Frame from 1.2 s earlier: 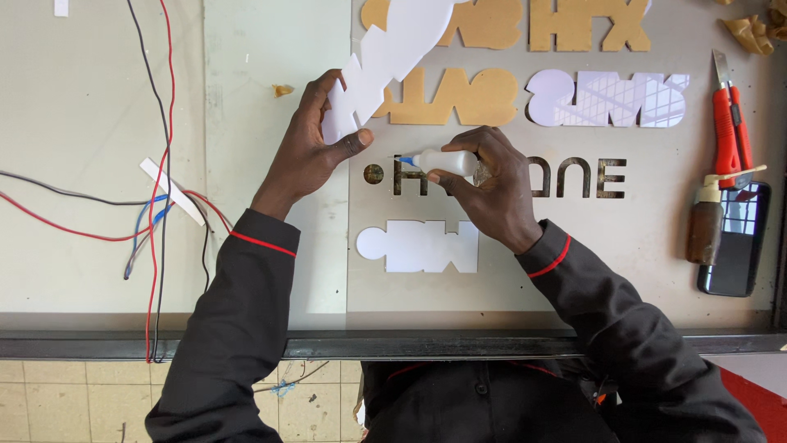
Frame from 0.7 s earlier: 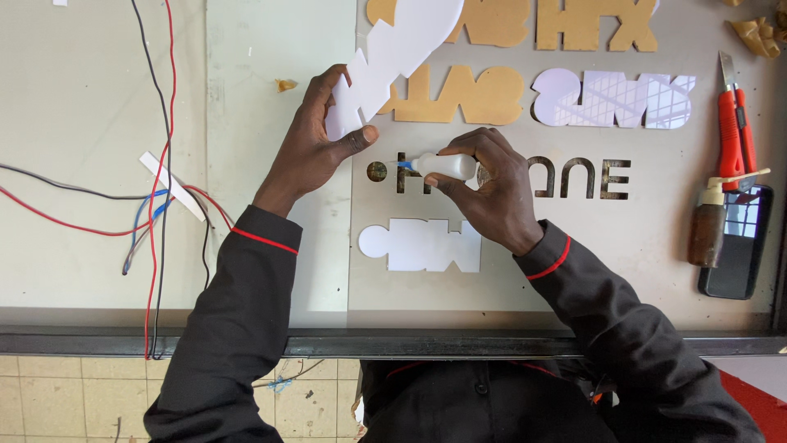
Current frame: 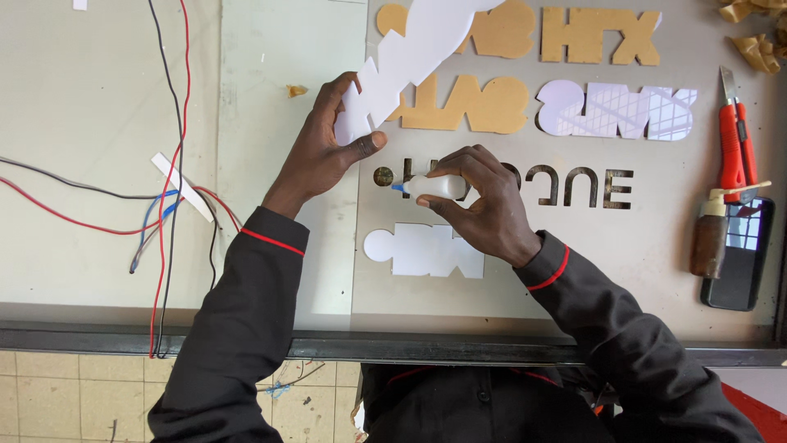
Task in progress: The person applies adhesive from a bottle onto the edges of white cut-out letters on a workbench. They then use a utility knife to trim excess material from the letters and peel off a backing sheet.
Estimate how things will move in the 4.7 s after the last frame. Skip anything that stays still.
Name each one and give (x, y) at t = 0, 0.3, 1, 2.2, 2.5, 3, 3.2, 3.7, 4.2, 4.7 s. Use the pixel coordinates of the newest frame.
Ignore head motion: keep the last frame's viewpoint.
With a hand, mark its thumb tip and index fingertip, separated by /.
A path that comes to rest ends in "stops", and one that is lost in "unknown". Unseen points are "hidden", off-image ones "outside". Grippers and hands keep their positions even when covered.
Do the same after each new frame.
long white cut-out word shape: (408, 55) (407, 54) (409, 56) (419, 41) (416, 38) stops
small white glue bottle with blue tip: (434, 187) (429, 181) (431, 169) (454, 183) (482, 169) (521, 165) (507, 164) (514, 166) (521, 171) (536, 168)
right hand: (419, 200)/(433, 175) (413, 194)/(427, 169) (415, 180)/(433, 159) (440, 188)/(450, 172) (465, 179)/(484, 155) (502, 172)/(524, 150) (489, 171)/(509, 152) (496, 167)/(515, 153) (502, 173)/(522, 158) (519, 168)/(540, 151)

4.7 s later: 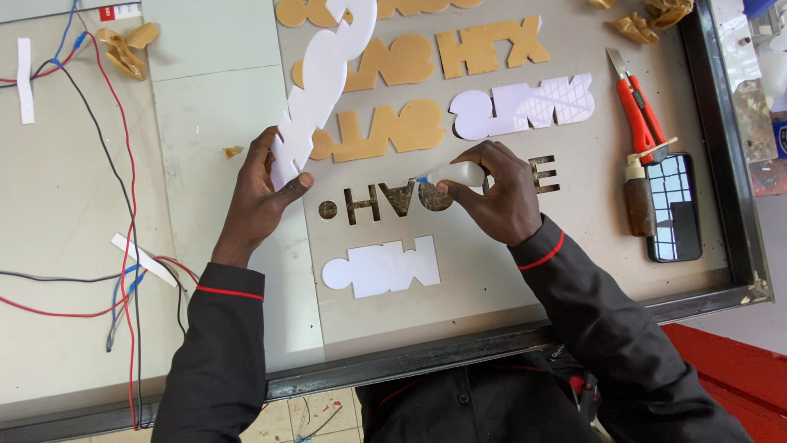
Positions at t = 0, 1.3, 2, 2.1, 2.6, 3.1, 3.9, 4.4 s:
small white glue bottle with blue tip: (455, 175) (466, 185) (463, 200) (461, 201) (452, 204) (445, 199) (432, 187) (487, 185)
right hand: (441, 178)/(454, 159) (450, 188)/(465, 172) (447, 207)/(458, 189) (446, 208)/(456, 189) (440, 211)/(447, 193) (431, 209)/(440, 191) (420, 196)/(430, 177) (482, 196)/(495, 175)

